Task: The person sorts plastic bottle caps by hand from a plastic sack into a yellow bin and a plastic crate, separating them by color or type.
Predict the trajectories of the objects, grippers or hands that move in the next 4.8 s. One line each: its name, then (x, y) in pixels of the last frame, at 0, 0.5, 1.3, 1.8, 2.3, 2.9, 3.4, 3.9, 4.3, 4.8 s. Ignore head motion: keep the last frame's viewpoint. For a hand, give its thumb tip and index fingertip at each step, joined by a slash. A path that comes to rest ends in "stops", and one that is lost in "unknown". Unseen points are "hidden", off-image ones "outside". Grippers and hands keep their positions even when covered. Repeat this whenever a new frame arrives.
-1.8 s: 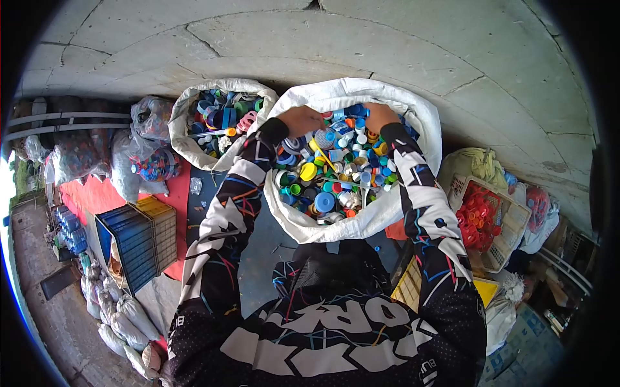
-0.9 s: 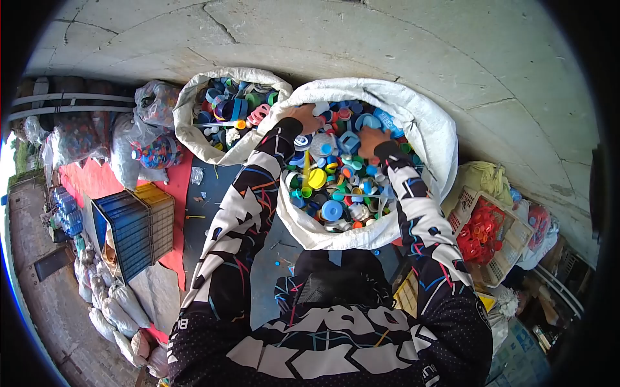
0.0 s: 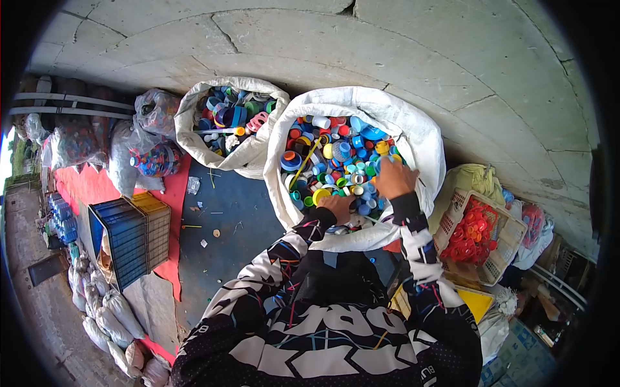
light blue and navy printed lids: hidden hidden hidden hidden (351, 132) (350, 187) (340, 182) (380, 227) (430, 307) (439, 336)
navy and white printed caps: hidden hidden hidden hidden hidden hidden (379, 184) (418, 247) (437, 322) (415, 363)
thin yellow plastic stick: (304, 163) (304, 163) (304, 163) (304, 163) (328, 155) hidden hidden (335, 166) stops
left hand: (347, 213)/(354, 198) (325, 198)/(317, 175) (322, 193)/(314, 182) (316, 187)/(314, 185) (318, 181)/(322, 182) (343, 179)/(342, 188) (338, 183)/(342, 190) (379, 205)/(390, 206) (444, 300)/(440, 302) (449, 333)/(443, 335)
right hand: (383, 174)/(386, 165) (346, 164)/(337, 150) (337, 134)/(344, 127) (333, 144)/(340, 134) (358, 142)/(361, 143) (362, 195)/(367, 189) (390, 186)/(388, 180) (428, 255)/(421, 239) (440, 331)/(443, 322) (413, 372)/(416, 366)

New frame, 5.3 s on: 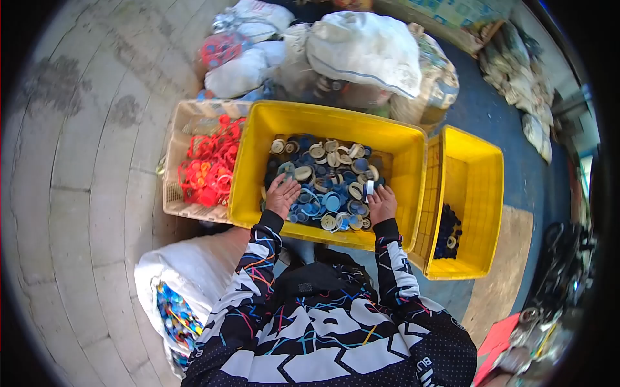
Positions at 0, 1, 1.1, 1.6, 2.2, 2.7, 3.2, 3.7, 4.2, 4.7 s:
left hand: (285, 179)/(286, 175) (189, 338)/(195, 339) (193, 340)/(196, 343) (196, 339)/(190, 339) (201, 317)/(196, 312) (188, 340)/(186, 341) (181, 341)/(183, 344) (172, 344)/(175, 346) (190, 344)/(191, 344) (184, 333)/(193, 332)
right hand: (382, 187)/(384, 184) (183, 305)/(177, 303) (182, 314)/(175, 312) (195, 314)/(182, 304) (160, 290)/(156, 280) (177, 299)/(163, 292) (183, 306)/(169, 302) (175, 323)/(170, 323) (183, 328)/(182, 329) (187, 336)/(178, 333)

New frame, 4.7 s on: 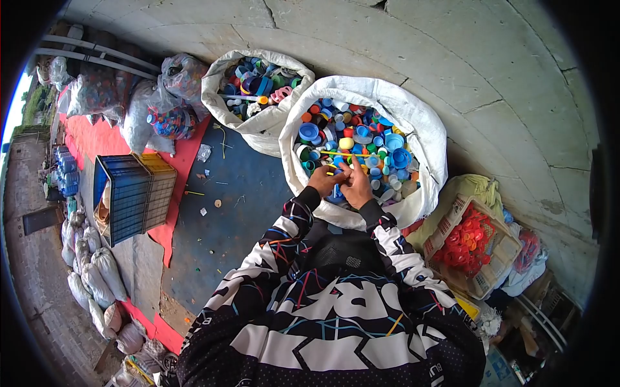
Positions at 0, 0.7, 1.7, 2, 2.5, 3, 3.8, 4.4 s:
large yellow lid: (329, 173) (329, 173) (329, 173) (329, 173) hidden hidden (319, 187) (319, 178)
left hand: (346, 173)/(338, 175) (310, 183)/(312, 188) (327, 176)/(323, 174) (350, 194)/(348, 187) (334, 177)/(334, 161) (333, 196)/(332, 186) (326, 194)/(326, 184) (326, 182)/(320, 184)
right hand: (342, 180)/(345, 159) (340, 130)/(338, 127) (366, 140)/(370, 129) (390, 188)/(387, 188) (362, 190)/(358, 182) (380, 171)/(384, 149) (354, 168)/(355, 159) (345, 172)/(346, 165)

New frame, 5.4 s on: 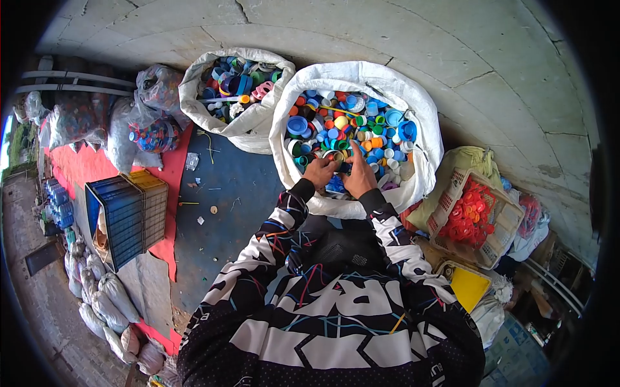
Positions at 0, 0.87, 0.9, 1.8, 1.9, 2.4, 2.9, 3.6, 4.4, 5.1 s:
handful of dark blue caps: (344, 168) (389, 188) (390, 187) (354, 201) (360, 199) (401, 252) (397, 325) (356, 370) (334, 369) hidden
handful of dark blue caps: hidden hidden hidden (315, 190) (324, 191) (394, 242) (399, 319) (358, 370) (344, 370) hidden
left hand: (337, 164)/(332, 170) (349, 134)/(344, 132) (348, 133)/(344, 134) (317, 169)/(328, 173) (326, 172)/(336, 174) (404, 247)/(406, 239) (401, 323)/(403, 320) (358, 372)/(358, 370) (345, 371)/(344, 371) (346, 367)/(348, 361)
right hand: (344, 175)/(355, 141) (393, 180)/(385, 174) (396, 179)/(386, 173) (353, 198)/(349, 187) (365, 204)/(359, 186) (397, 259)/(404, 243) (392, 330)/(403, 324) (358, 370)/(356, 367) (330, 370)/(332, 370) (333, 363)/(330, 360)

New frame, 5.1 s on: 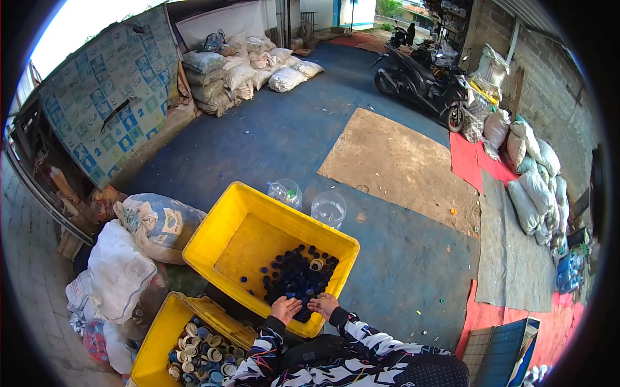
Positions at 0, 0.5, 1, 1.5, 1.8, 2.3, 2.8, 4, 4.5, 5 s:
left hand: (291, 298)/(289, 295) (269, 327)/(275, 325) outside outside unknown
right hand: (315, 300)/(318, 293) (299, 309)/(297, 304) outside outside unknown

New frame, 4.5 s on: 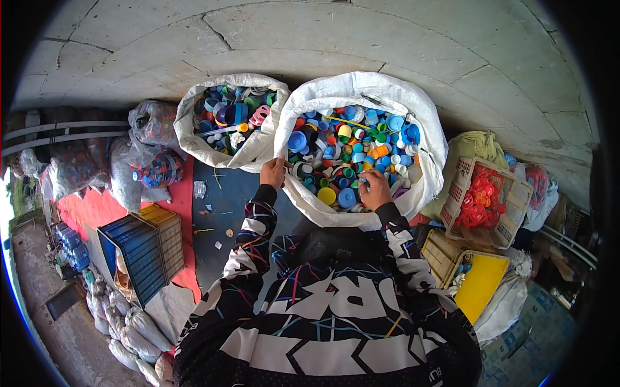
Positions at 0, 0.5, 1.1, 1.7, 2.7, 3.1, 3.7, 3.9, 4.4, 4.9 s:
small bunch of navy caps: hidden hidden hidden hidden hidden (312, 183) (302, 191) (302, 193) (315, 181) (323, 185)
left hand: (285, 156)/(287, 166) (307, 169)/(297, 167) (331, 189)/(327, 182) (332, 195)/(330, 187) (335, 197)/(326, 189) (308, 173)/(319, 175) (301, 176)/(305, 179) (304, 179)/(306, 181) (314, 171)/(322, 170) (320, 179)/(331, 171)
right hand: (362, 184)/(362, 176) (359, 192)/(358, 182) (375, 201)/(375, 185) (355, 186)/(357, 179) (352, 184)/(356, 175) (387, 168)/(389, 161) (340, 182)/(339, 177) (356, 175)/(354, 168) (403, 155)/(405, 151) (397, 175)/(399, 165)

